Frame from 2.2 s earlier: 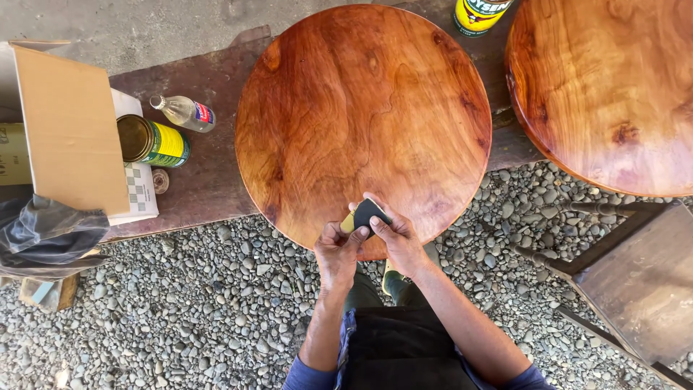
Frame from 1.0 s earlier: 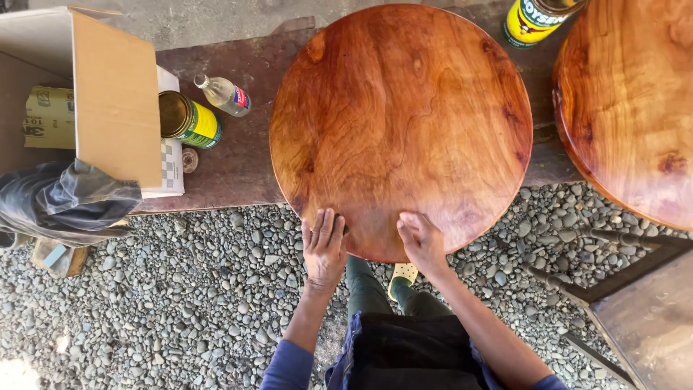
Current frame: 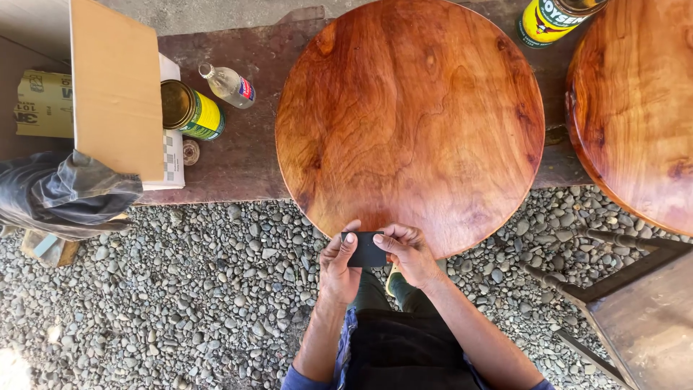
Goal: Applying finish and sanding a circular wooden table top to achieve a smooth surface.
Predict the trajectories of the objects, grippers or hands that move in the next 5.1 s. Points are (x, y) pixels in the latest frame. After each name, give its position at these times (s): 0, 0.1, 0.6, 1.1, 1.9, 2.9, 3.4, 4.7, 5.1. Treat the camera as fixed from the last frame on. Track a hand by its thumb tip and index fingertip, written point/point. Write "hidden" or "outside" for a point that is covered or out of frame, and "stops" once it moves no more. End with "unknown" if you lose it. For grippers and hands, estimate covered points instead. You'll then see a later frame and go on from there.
small folded dark sandpaper piece: (366, 249) (366, 252) (323, 245) (297, 239) (243, 169) (342, 238) (344, 228) (301, 161) (306, 187)
left hand: (349, 238)/(359, 230) (349, 240)/(359, 231) (312, 243)/(320, 238) (278, 232)/(287, 227) (242, 171)/(238, 162) (347, 241)/(340, 224) (349, 226)/(343, 208) (317, 172)/(306, 156) (318, 191)/(309, 178)
right hand: (379, 239)/(380, 243) (381, 242)/(381, 244) (364, 251)/(367, 229) (331, 200)/(335, 163) (277, 184)/(276, 161) (393, 175)/(407, 138) (395, 180)/(409, 143) (428, 210)/(448, 181) (429, 212)/(451, 183)

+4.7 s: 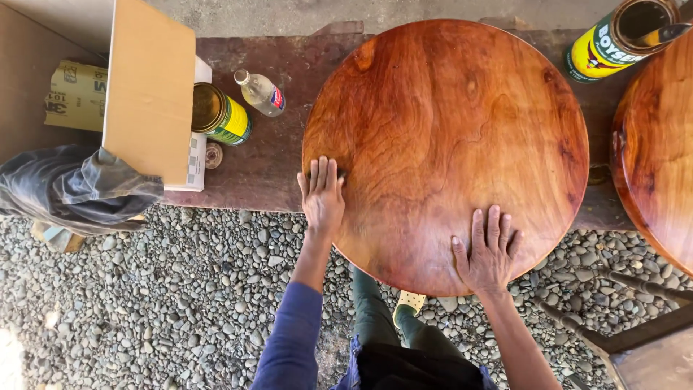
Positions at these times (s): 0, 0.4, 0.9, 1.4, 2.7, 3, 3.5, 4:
small folded dark sandpaper piece: (330, 173) (331, 200) (324, 185) (327, 184) (344, 223) (315, 138) (338, 195) (350, 234)
left hand: (345, 186)/(336, 169) (343, 206)/(335, 190) (336, 193)/(330, 177) (337, 193)/(334, 177) (349, 222)/(344, 204) (329, 150)/(324, 131) (347, 202)/(343, 185) (357, 234)/(348, 215)

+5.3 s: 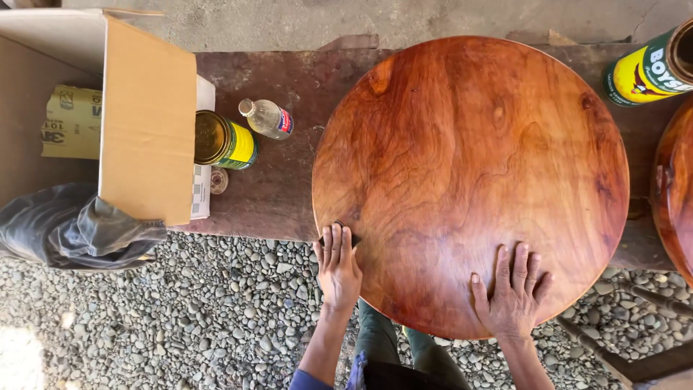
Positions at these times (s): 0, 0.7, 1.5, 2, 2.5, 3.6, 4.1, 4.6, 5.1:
small folded dark sandpaper piece: (346, 239) (348, 234) (357, 106) (381, 243) (388, 287) (365, 195) (330, 205) (325, 237) (320, 214)
left hand: (352, 239)/(345, 223) (355, 239)/(351, 222) (365, 118)/(359, 99) (389, 252)/(387, 234) (391, 287)/(389, 268) (372, 196)/(368, 175) (336, 203)/(330, 185) (328, 230)/(315, 215) (326, 210)/(314, 196)

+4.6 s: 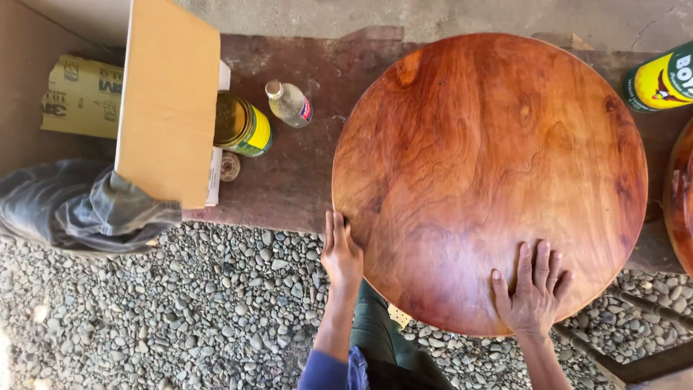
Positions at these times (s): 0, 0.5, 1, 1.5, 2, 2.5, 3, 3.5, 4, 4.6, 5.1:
small folded dark sandpaper piece: (342, 225) (337, 202) (348, 141) (366, 110) (365, 105) (336, 164) (355, 280) (397, 291) (408, 316) (414, 286) (404, 213)
left hand: (345, 218)/(334, 202) (344, 198)/(333, 183) (357, 152)/(347, 132) (369, 117)/(367, 98) (363, 114)/(362, 97) (341, 170)/(334, 153) (356, 281)/(353, 272) (387, 284)/(398, 274) (407, 312)/(415, 312) (409, 288)/(415, 280) (405, 226)/(413, 209)
right hand: (496, 274)/(527, 247) (496, 276)/(527, 248) (497, 274)/(528, 249) (498, 273)/(529, 248) (498, 273)/(529, 246) (497, 278)/(529, 250) (497, 283)/(530, 254) (472, 291)/(482, 269) (426, 315)/(422, 320) (450, 313)/(440, 303) (484, 285)/(521, 264)

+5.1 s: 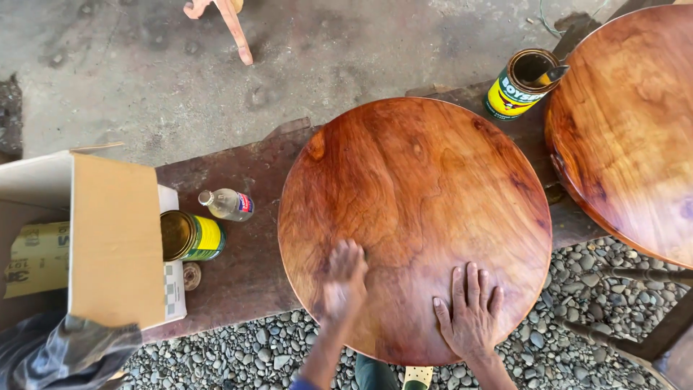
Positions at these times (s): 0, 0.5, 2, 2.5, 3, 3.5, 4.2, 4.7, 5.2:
small folded dark sandpaper piece: (354, 255) (353, 194) (353, 238) (371, 214) (339, 162) (327, 143) (369, 282) (355, 262) (384, 269)
round reddish wooden table top: (415, 231) (415, 231) (415, 231) (415, 231) (415, 231) (415, 231) (414, 228) (392, 234) (393, 229)
left hand: (359, 266)/(360, 248) (362, 209)/(358, 188) (364, 257)/(369, 236) (379, 231)/(380, 214) (341, 179)/(346, 165) (333, 156)/(331, 138) (365, 283)/(370, 263) (358, 278)/(357, 253) (384, 277)/(387, 255)
right hand: (438, 297)/(460, 267) (461, 221)/(491, 196) (491, 288)/(526, 270) (516, 284)/(548, 281) (525, 293)/(512, 301) (532, 306)/(515, 316) (526, 299)/(511, 288) (478, 333)/(460, 314) (490, 282)/(539, 285)

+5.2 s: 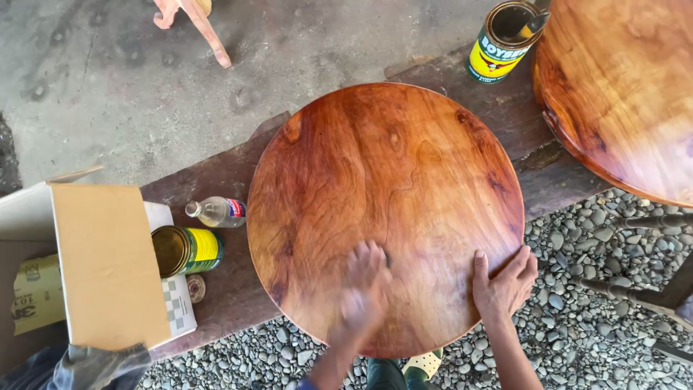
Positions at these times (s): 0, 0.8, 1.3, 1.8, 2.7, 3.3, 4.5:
small folded dark sandpaper piece: (376, 258) (317, 124) (326, 109) (352, 96) (365, 94) (356, 197) (339, 275)
left hand: (377, 265)/(377, 243) (326, 135)/(317, 122) (325, 123)/(318, 110) (350, 101)/(343, 92) (361, 110)/(357, 93) (367, 209)/(354, 191) (349, 278)/(337, 261)
right hand: (482, 255)/(532, 250) (484, 172)/(516, 170) (485, 174)/(513, 180) (490, 172)/(517, 179) (490, 167)/(516, 175) (484, 172)/(515, 165) (471, 182)/(504, 153)

